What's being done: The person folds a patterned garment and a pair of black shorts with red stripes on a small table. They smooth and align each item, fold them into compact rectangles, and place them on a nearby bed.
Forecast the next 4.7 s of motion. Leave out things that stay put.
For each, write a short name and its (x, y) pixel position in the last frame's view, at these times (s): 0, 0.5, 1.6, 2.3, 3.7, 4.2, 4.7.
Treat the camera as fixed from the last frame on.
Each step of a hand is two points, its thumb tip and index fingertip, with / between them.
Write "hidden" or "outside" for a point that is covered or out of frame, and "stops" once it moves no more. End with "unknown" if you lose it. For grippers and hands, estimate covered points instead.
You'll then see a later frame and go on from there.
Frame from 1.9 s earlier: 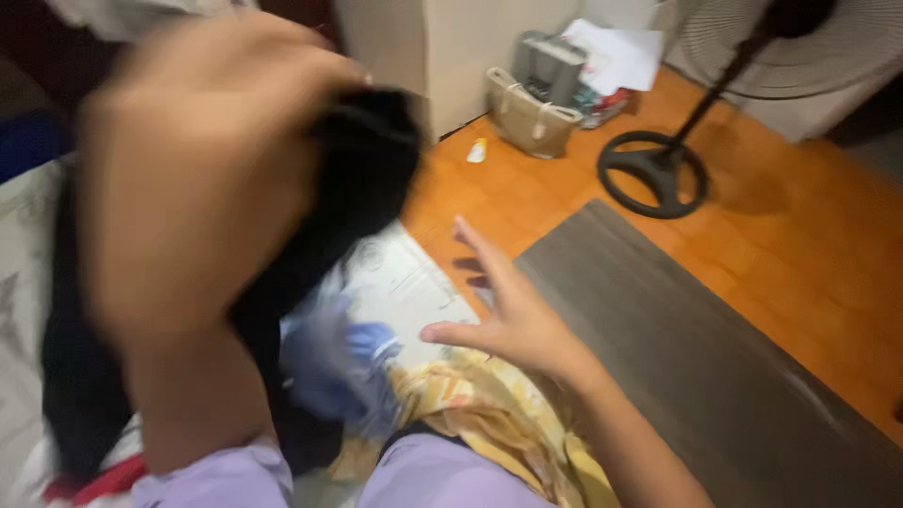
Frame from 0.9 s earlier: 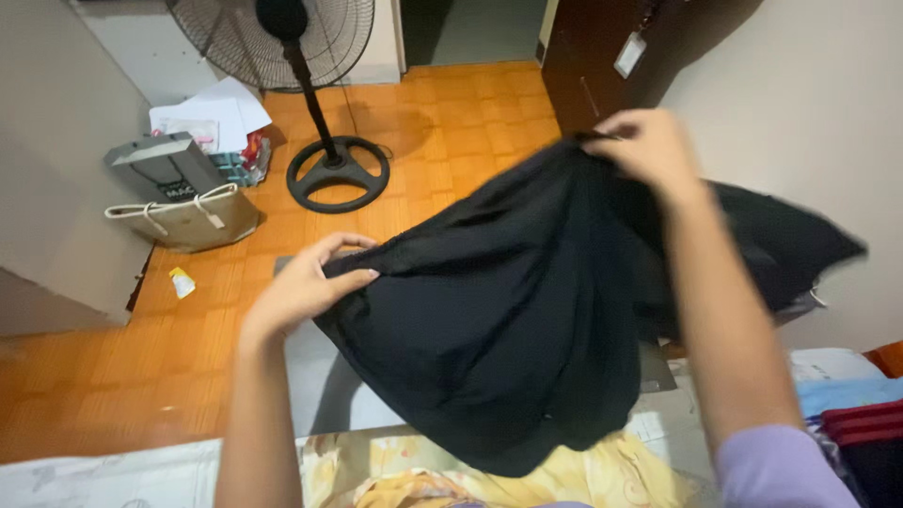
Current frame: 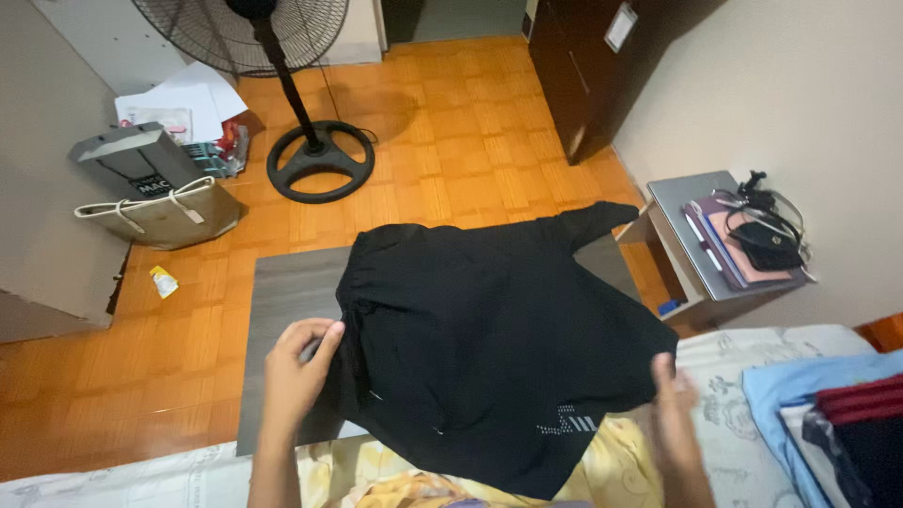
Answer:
black shorts: (487, 339) (486, 344) (498, 391) (452, 354) (458, 359) (456, 354) (445, 365)
left hand: (336, 329)/(330, 334) (355, 339)/(351, 316) (216, 396)/(144, 343) (369, 291)/(318, 239) (307, 395)/(280, 393) (301, 433)/(272, 401) (254, 398)/(237, 367)
right hand: (663, 354)/(680, 369) (546, 415)/(543, 417) (852, 237)/(820, 244) (504, 293)/(512, 262) (631, 379)/(672, 417) (613, 485)/(646, 486) (636, 453)/(662, 476)

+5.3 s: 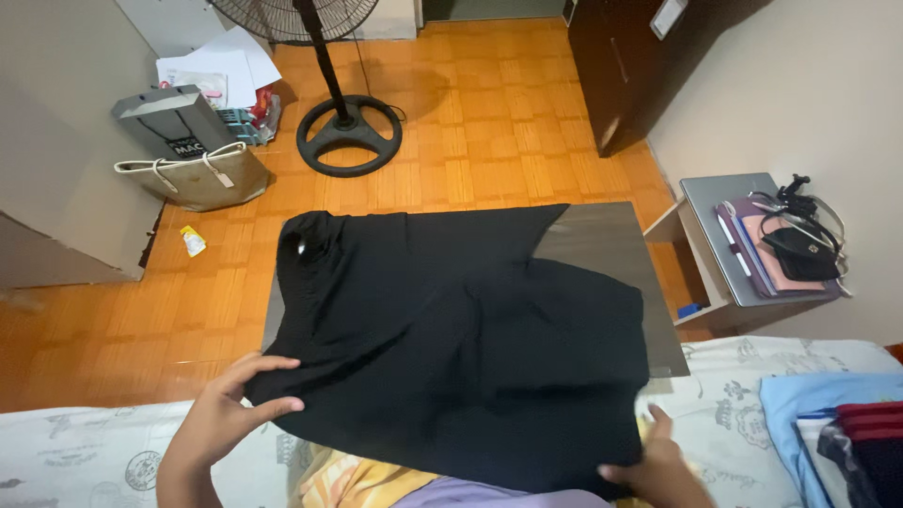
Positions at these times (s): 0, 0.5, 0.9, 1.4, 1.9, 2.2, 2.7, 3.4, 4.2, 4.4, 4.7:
black shorts: (459, 339) (491, 328) (479, 283) (502, 265) (488, 271) (481, 278) (474, 275) (463, 294) (460, 322) stops
left hand: (299, 411)/(295, 369) (301, 383)/(232, 290) (274, 287)/(246, 231) (324, 312)/(303, 246) (288, 284)/(275, 252) (290, 288)/(278, 258) (286, 287)/(275, 259) (276, 281)/(265, 260) (289, 286)/(277, 262) stops
right hand: (604, 469)/(656, 409) (842, 401)/(844, 364) (780, 251)/(791, 231) (738, 183)/(750, 176) (693, 217)/(692, 216) (681, 225)/(689, 224) (687, 223)/(684, 218) (718, 223)/(712, 231) (529, 483)/(540, 480) (523, 471)/(536, 465) (547, 452)/(563, 442)

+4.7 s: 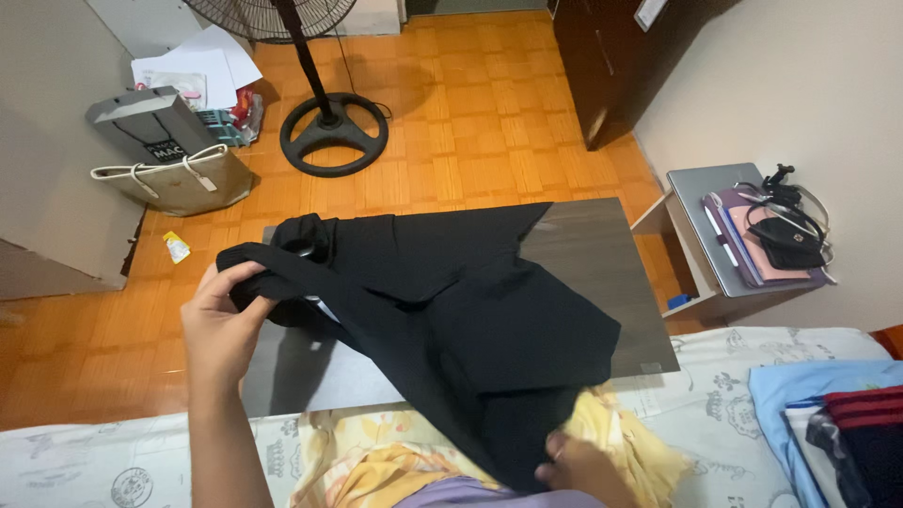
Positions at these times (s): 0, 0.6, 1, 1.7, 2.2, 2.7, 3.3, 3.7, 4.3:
black shorts: (451, 317) (452, 301) (442, 288) (437, 290) (435, 291) (444, 282) (444, 286) (450, 283) (444, 289)
right hand: (540, 449)/(556, 439) (660, 284)/(664, 285) (610, 260)/(616, 235) (564, 273)/(589, 260) (581, 270)/(586, 271) (642, 258)/(639, 238) (670, 255)/(687, 225) (672, 246)/(668, 222) (663, 270)/(654, 250)

